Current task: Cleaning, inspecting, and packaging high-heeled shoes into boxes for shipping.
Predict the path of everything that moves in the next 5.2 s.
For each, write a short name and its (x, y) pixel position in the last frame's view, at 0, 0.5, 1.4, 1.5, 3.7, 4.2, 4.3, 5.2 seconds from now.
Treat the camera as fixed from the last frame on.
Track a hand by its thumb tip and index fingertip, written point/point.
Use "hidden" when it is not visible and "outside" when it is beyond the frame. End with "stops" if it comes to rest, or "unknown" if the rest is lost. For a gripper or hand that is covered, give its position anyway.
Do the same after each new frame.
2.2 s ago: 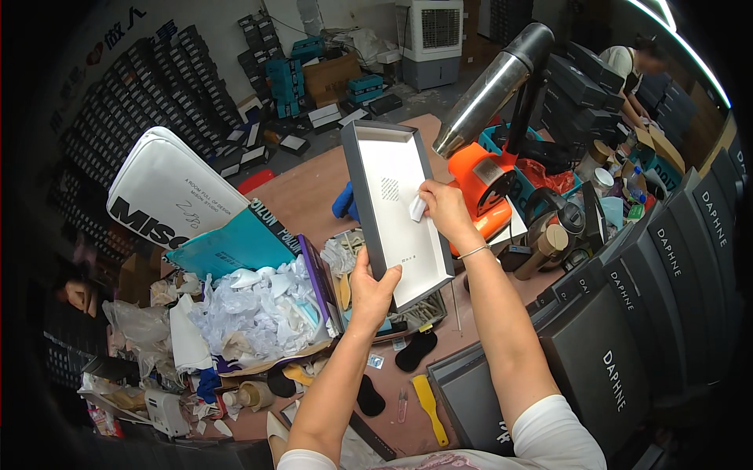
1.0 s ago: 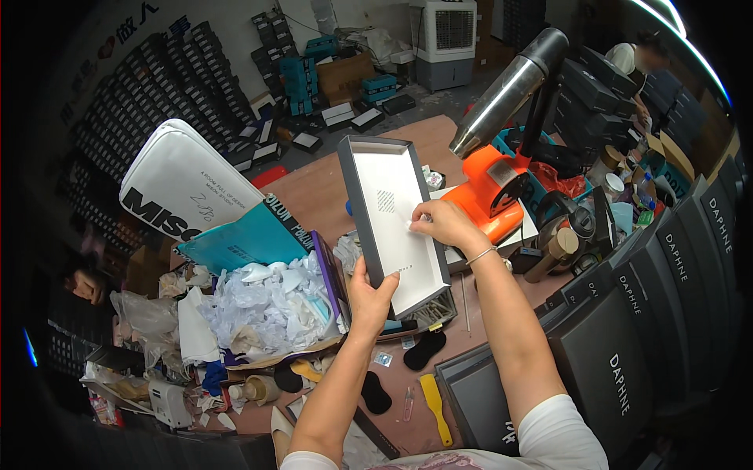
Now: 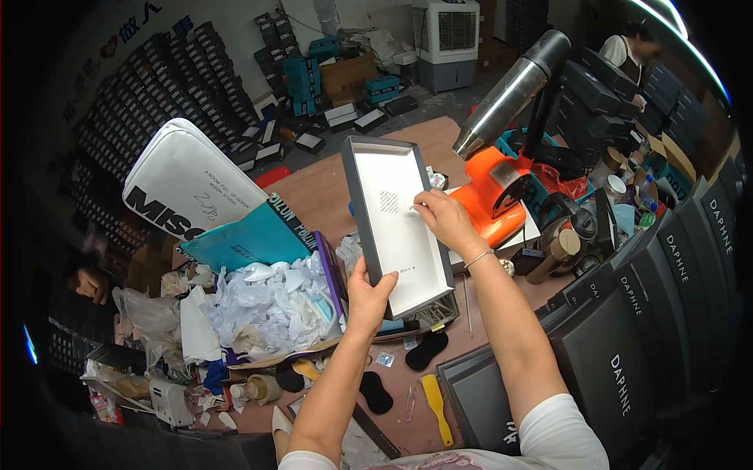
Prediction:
gray shoebox lid with white interior: (398, 224) (371, 264) outside outside outside stops
small white wipe: (414, 210) (441, 187) (432, 207) (423, 211) hidden hidden hidden hidden
cream high-heeled shoe: hidden hidden (282, 448) (282, 448) (282, 448) (286, 432) (289, 439) (271, 463)
left hand: (396, 274)/(386, 251) (355, 320)/(348, 295) outside outside outside (297, 441)/(295, 438) (300, 442)/(299, 440) outside/(311, 460)
right hand: (418, 209)/(420, 206) (440, 191)/(439, 183) (439, 218)/(442, 212) (425, 221)/(427, 213) (544, 417)/(547, 414) outside outside outside/(305, 467)

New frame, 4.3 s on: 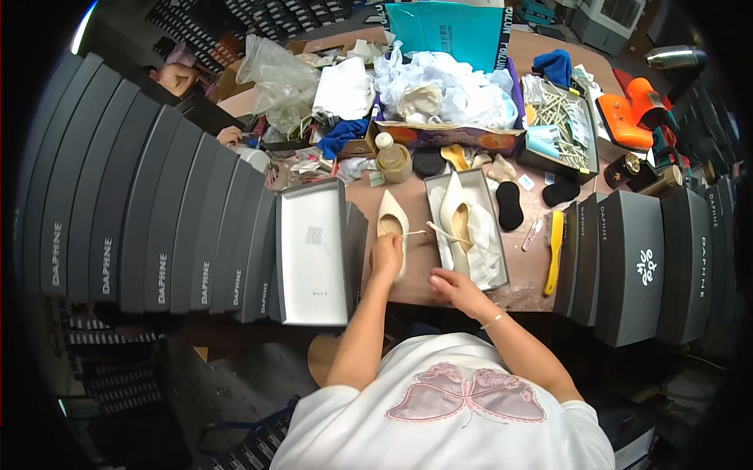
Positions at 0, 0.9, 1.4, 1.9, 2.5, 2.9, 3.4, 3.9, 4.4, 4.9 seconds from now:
left hand: (399, 238)/(397, 237) (441, 253)/(438, 238) (444, 265)/(442, 253) (448, 268)/(445, 259) (441, 264)/(445, 254) (441, 263)/(445, 253) (442, 262)/(447, 255) (440, 262)/(444, 254) (440, 264)/(442, 255) (433, 264)/(439, 253)
right hand: (435, 278)/(431, 276) (448, 254)/(440, 237) (449, 256)/(451, 251) (455, 256)/(457, 255) (463, 243)/(459, 250) (453, 253)/(451, 253) (457, 250)/(454, 251) (453, 253)/(452, 253) (453, 257)/(451, 255) (447, 263)/(441, 260)

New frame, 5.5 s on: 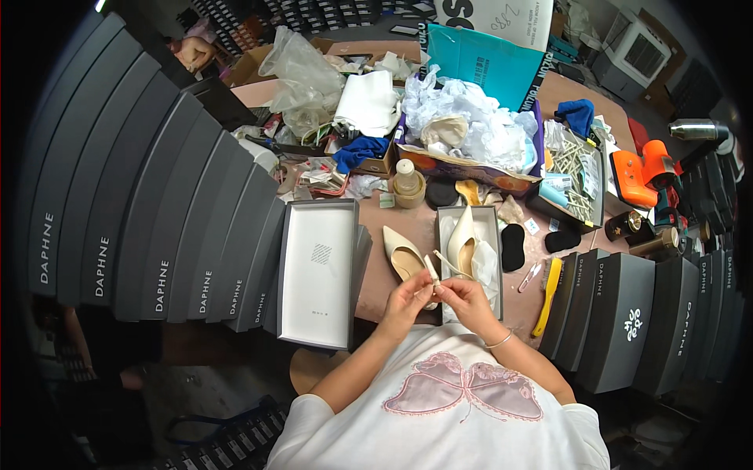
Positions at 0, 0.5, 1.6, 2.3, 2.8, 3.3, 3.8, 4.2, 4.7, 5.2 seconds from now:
left hand: (427, 284)/(429, 267) (439, 290)/(443, 288) (442, 305)/(444, 295) (411, 262)/(401, 246) (450, 286)/(457, 285) (444, 293)/(452, 299) (456, 293)/(465, 295) (460, 296)/(465, 301) (465, 306)/(466, 301) (465, 305)/(467, 295)
right hand: (437, 290)/(431, 291) (455, 286)/(451, 278) (450, 296)/(443, 295) (447, 270)/(449, 261) (460, 285)/(460, 274) (463, 300)/(462, 291) (464, 299)/(463, 292) (480, 285)/(479, 277) (470, 298)/(468, 292) (485, 286)/(478, 289)

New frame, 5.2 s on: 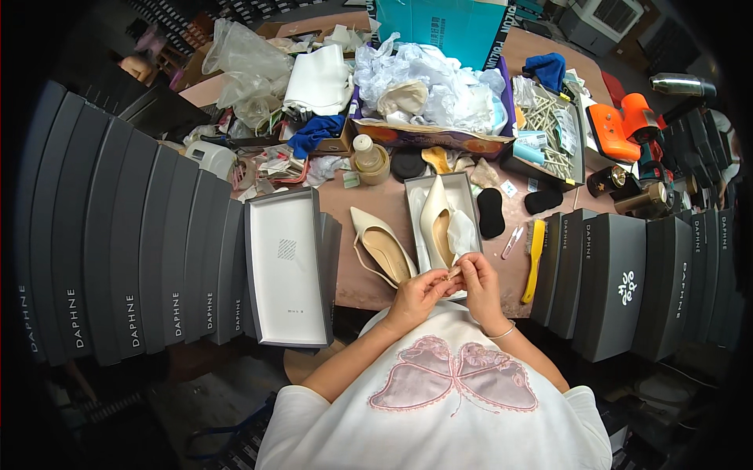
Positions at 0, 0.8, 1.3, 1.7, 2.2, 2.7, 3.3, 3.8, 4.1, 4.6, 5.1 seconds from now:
right hand: (463, 262)/(456, 265) (466, 260)/(458, 263) (474, 257)/(466, 258) (458, 268)/(453, 270) (466, 267)/(452, 275) (458, 275)/(452, 276) (460, 276)/(456, 278) (456, 288)/(455, 283) (452, 275)/(453, 272) (463, 267)/(458, 276) (468, 265)/(463, 274)

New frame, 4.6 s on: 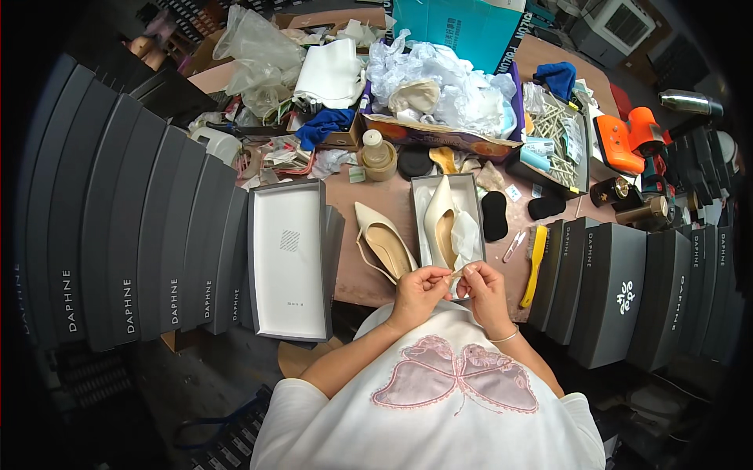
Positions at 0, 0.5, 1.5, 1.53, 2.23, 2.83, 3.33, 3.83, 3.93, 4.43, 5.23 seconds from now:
left hand: (448, 280)/(450, 274) (450, 280)/(454, 274) (430, 273)/(437, 263) (431, 274)/(438, 265) (439, 274)/(439, 270) (446, 289)/(446, 278) (449, 296)/(448, 283) (443, 281)/(449, 273) stops
right hand: (468, 267)/(462, 277) (472, 266)/(467, 275) (443, 275)/(444, 273) (443, 275)/(443, 273) (455, 275)/(457, 258) (463, 304)/(460, 295) (463, 295)/(461, 288) (461, 273)/(455, 272) (457, 278)/(452, 278) (459, 277)/(458, 277) (455, 271)/(448, 266)

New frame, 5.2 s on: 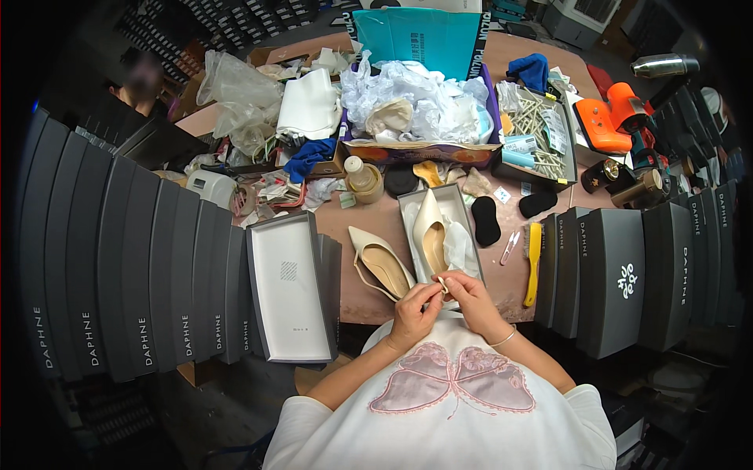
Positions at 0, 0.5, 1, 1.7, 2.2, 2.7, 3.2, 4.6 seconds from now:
cream high-heeled shoe: (380, 262) (380, 262) (381, 261) (406, 277) (430, 275) (424, 243) stops
cream high-heeled shoe: (431, 236) (430, 236) (431, 235) (461, 250) (480, 257) (439, 289) (415, 287) (389, 294)
small beige cleaning rag: (455, 175) (455, 175) (455, 175) (455, 175) (455, 175) (455, 175) (452, 174) (413, 194)
left hand: (439, 296)/(440, 286) (430, 291)/(437, 277) (383, 272)/(365, 265) (405, 292)/(426, 300) (426, 290)/(443, 306) (431, 270)/(441, 270) (414, 245)/(442, 247) (372, 258)/(396, 244)
right hand: (446, 281)/(439, 277) (459, 255)/(450, 255) (435, 286)/(438, 268) (489, 288)/(465, 270) (497, 295)/(474, 276) (457, 254)/(439, 248) (449, 185)/(455, 183) (410, 205)/(405, 199)

